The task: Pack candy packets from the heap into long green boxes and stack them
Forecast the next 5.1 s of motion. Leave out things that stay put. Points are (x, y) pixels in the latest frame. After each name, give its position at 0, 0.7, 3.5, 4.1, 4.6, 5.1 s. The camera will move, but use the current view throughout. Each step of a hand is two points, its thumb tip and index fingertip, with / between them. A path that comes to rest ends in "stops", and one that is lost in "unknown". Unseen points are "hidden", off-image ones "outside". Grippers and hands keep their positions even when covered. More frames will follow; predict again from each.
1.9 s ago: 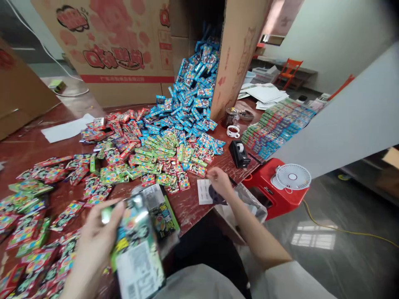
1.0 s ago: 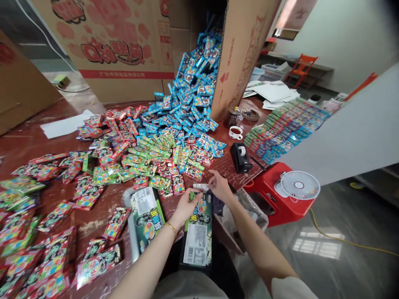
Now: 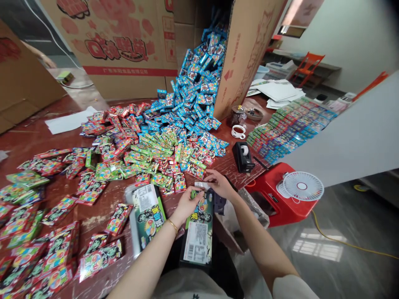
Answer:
long green printed box: (199, 228) (199, 228) hidden outside outside outside
left hand: (204, 192)/(202, 192) (204, 192)/(202, 192) outside outside/(72, 298) outside/(82, 283) outside
right hand: (210, 184)/(206, 172) (210, 185)/(209, 164) outside (69, 296)/outside (75, 287)/(49, 275) (82, 272)/(64, 267)

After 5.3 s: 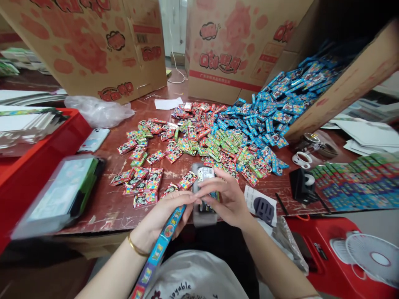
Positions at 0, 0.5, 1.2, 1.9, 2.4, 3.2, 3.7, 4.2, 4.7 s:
long green printed box: (159, 248) (166, 256) (175, 267) (175, 243) (183, 240) (176, 260) (169, 268) (174, 265) (176, 260)
right hand: (207, 200)/(210, 177) (214, 179)/(222, 162) (195, 205)/(194, 181) (194, 191)/(193, 179) (202, 220)/(202, 180) (186, 217)/(194, 198) (173, 220)/(178, 198) (182, 216)/(186, 198) (188, 213)/(188, 198)

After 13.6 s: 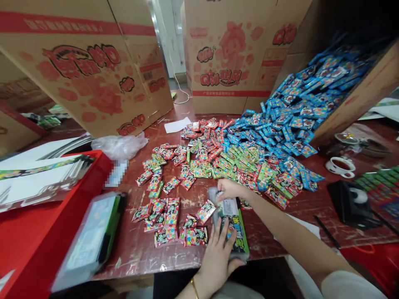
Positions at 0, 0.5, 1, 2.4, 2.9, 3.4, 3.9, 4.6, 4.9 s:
long green printed box: (232, 226) (230, 219) (212, 237) (196, 245) (191, 228) (198, 232) (206, 236) (209, 242) (210, 241)
green candy packet: hidden hidden hidden hidden hidden (242, 189) (243, 195) (242, 203) (236, 211)
left hand: (240, 264)/(237, 228) (224, 221)/(216, 201) (216, 230)/(221, 215) (197, 216)/(197, 217) (175, 216)/(175, 213) unknown
right hand: (216, 203)/(218, 192) (228, 204)/(230, 208) (227, 227)/(231, 233) unknown

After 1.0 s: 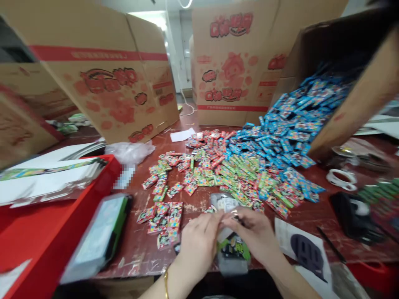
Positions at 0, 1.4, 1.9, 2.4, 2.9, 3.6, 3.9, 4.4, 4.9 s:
long green printed box: (215, 230) (200, 238) (195, 228) (202, 231) (209, 235) (212, 240) (213, 238) (212, 241) (210, 247)
green candy packet: hidden hidden hidden (244, 195) (244, 197) (242, 202) (237, 209) (225, 215) hidden
left hand: (219, 225)/(224, 212) (202, 211)/(202, 215) (181, 215)/(181, 214) unknown

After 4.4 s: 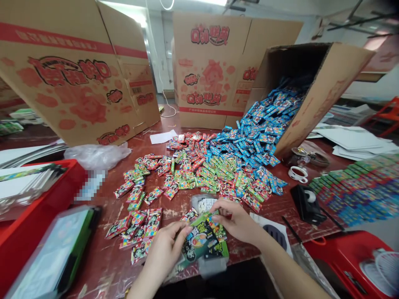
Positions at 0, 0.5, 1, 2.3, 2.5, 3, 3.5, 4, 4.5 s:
long green printed box: (190, 248) (188, 253) (163, 270) (159, 282) (155, 276) outside (122, 272) (149, 266) (155, 265)
red candy packet: hidden hidden hidden hidden hidden (148, 233) (183, 211) (185, 233) (172, 216)
left hand: (191, 226)/(192, 231) (192, 230)/(193, 237) (169, 239)/(175, 241) (164, 247)/(171, 241) (157, 242)/(164, 239) (73, 286)/(79, 274) (118, 251)/(124, 244) (148, 241)/(151, 231) (154, 245)/(159, 228)
right hand: (215, 216)/(212, 216) (213, 221)/(208, 223) (192, 237)/(188, 228) (177, 250)/(181, 244) (169, 253)/(174, 253) (147, 245)/(145, 220) (191, 201)/(174, 201) (189, 229)/(189, 223) (175, 217)/(171, 206)

